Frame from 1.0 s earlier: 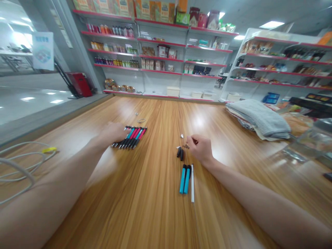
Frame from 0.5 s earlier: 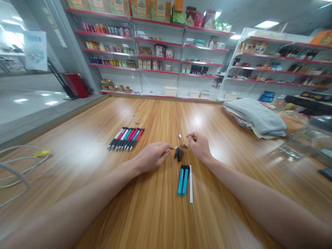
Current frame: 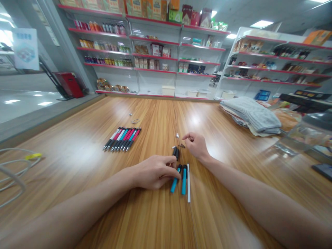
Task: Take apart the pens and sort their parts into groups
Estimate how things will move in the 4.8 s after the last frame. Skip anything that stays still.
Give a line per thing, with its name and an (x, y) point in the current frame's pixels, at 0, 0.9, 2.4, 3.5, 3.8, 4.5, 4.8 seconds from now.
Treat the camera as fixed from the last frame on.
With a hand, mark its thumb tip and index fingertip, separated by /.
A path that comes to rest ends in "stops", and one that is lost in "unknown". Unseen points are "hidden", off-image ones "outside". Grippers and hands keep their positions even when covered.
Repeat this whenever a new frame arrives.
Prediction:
teal pen barrel: (176, 180) (169, 149) hidden hidden hidden (155, 145) (155, 145)
teal pen barrel: (184, 180) (184, 180) (184, 180) (178, 177) stops
white ink refill: (188, 183) (188, 183) (188, 183) (181, 180) (180, 178) (174, 141) (174, 142)
white ink refill: (190, 183) (190, 183) (190, 183) (182, 180) stops
left hand: (171, 178)/(181, 181) (165, 152)/(163, 152) (167, 153)/(170, 149) (165, 155)/(167, 153) (165, 155)/(167, 153) (160, 145)/(162, 145) (159, 146)/(162, 145)
right hand: (188, 140)/(183, 141) (183, 146)/(181, 146) (174, 151)/(171, 147) (191, 167)/(189, 166) (191, 166)/(190, 165) (188, 143)/(187, 142) (186, 144)/(186, 143)

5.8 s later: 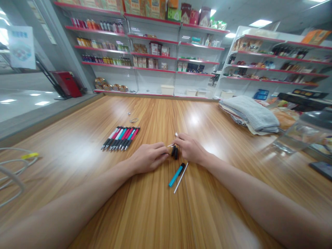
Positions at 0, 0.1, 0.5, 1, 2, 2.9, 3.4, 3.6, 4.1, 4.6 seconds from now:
left hand: (166, 157)/(168, 156) (166, 158)/(167, 157) (166, 155)/(169, 151) (165, 153)/(167, 150) (164, 151)/(162, 151) (163, 146)/(164, 143) (163, 149)/(165, 142) (164, 149)/(166, 144) (164, 148)/(165, 145) (166, 149)/(166, 147)
right hand: (179, 146)/(174, 147) (179, 148)/(174, 148) (176, 146)/(174, 146) (175, 149)/(171, 150) (173, 150)/(169, 146) (172, 146)/(174, 148) (171, 148)/(178, 150) (171, 148)/(178, 151) (173, 146)/(179, 150) (176, 145)/(172, 141)

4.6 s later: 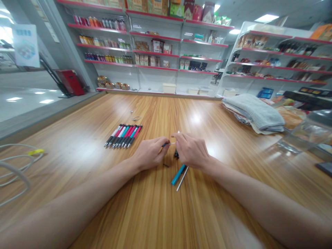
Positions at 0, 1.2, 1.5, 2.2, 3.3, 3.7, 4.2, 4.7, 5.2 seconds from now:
white ink refill: (172, 143) (144, 117) (155, 122) (170, 142) (172, 143) (171, 146) (170, 143) stops
black pen grip: (179, 153) (179, 153) (179, 153) (179, 153) (179, 153) (179, 153) (179, 154) (178, 153) (181, 141)
small metal spring: hidden (189, 142) (189, 141) (185, 143) (178, 142) (176, 141) (174, 141) stops
left hand: (168, 147)/(168, 146) (147, 127)/(149, 127) (153, 130)/(152, 130) (164, 144)/(165, 144) (165, 145)/(165, 145) (169, 148)/(169, 147) (164, 145)/(164, 145) stops
right hand: (178, 144)/(174, 139) (197, 131)/(196, 125) (191, 139)/(191, 140) (187, 141)/(189, 143) (179, 140)/(179, 142) (175, 143)/(174, 144) (185, 152)/(181, 152) (184, 153)/(182, 152) (185, 141)/(184, 141)

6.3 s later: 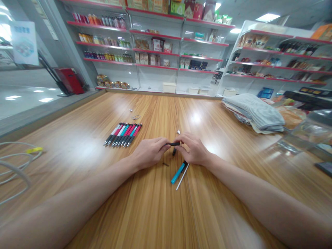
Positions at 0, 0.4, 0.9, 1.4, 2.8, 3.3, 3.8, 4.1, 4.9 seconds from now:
black pen grip: (175, 144) (172, 145) (175, 146) (171, 146) (174, 147) (172, 142) (170, 140) (169, 141) (162, 130)
silver pen tip: (179, 131) (179, 131) (179, 131) (179, 131) (179, 131) (179, 131) (175, 139) (177, 140) hidden
left hand: (169, 148)/(169, 145) (169, 148)/(170, 144) (168, 147)/(168, 147) (169, 150)/(169, 146) (167, 152)/(164, 152) (169, 146)/(168, 143) (167, 144)/(165, 144) (166, 143)/(162, 145) (161, 134)/(159, 138)
right hand: (178, 147)/(175, 143) (177, 147)/(177, 147) (178, 148)/(175, 145) (176, 147)/(176, 148) (174, 151)/(176, 150) (184, 134)/(181, 126) (181, 144)/(173, 141) (181, 143)/(176, 142) (179, 149)/(178, 148)

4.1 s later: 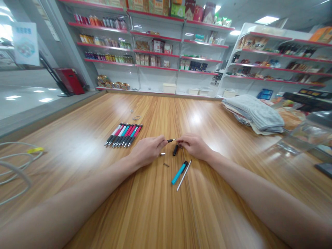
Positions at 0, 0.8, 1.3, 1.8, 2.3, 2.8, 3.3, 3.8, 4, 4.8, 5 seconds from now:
black pen grip: (170, 141) (163, 130) (152, 124) (166, 138) (169, 142) (170, 141) (171, 145) (171, 146) stops
left hand: (166, 144)/(163, 146) (161, 135)/(160, 139) (155, 129)/(157, 134) (164, 141)/(166, 139) (166, 145)/(169, 142) (165, 144)/(168, 142) (168, 148)/(171, 145) (168, 149)/(171, 146) (169, 149)/(172, 145) (168, 148)/(171, 148) (169, 149)/(170, 149)
right hand: (181, 143)/(176, 142) (179, 149)/(178, 149) (178, 149)/(176, 149) (179, 145)/(180, 145) (178, 144)/(177, 143) (178, 144)/(176, 144) (178, 146)/(180, 150) (178, 148)/(180, 152) stops

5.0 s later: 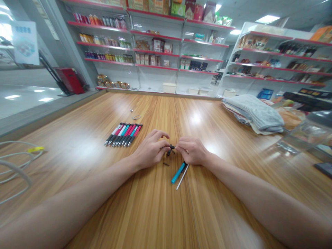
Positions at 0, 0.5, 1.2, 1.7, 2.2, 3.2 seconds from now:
black pen grip: (172, 147) (172, 147) (170, 149) (172, 148) (169, 146) (148, 123)
silver pen tip: hidden hidden (175, 149) (175, 149) (174, 146) (147, 117)
left hand: (168, 148)/(170, 148) (169, 149)/(170, 147) (171, 151)/(167, 151) (170, 150)/(170, 151) (171, 149)/(168, 149) (153, 126)/(152, 125)
right hand: (178, 149)/(181, 153) (178, 148)/(181, 153) (178, 150)/(182, 154) (178, 149)/(182, 154) (177, 148)/(181, 153) (180, 141)/(182, 146)

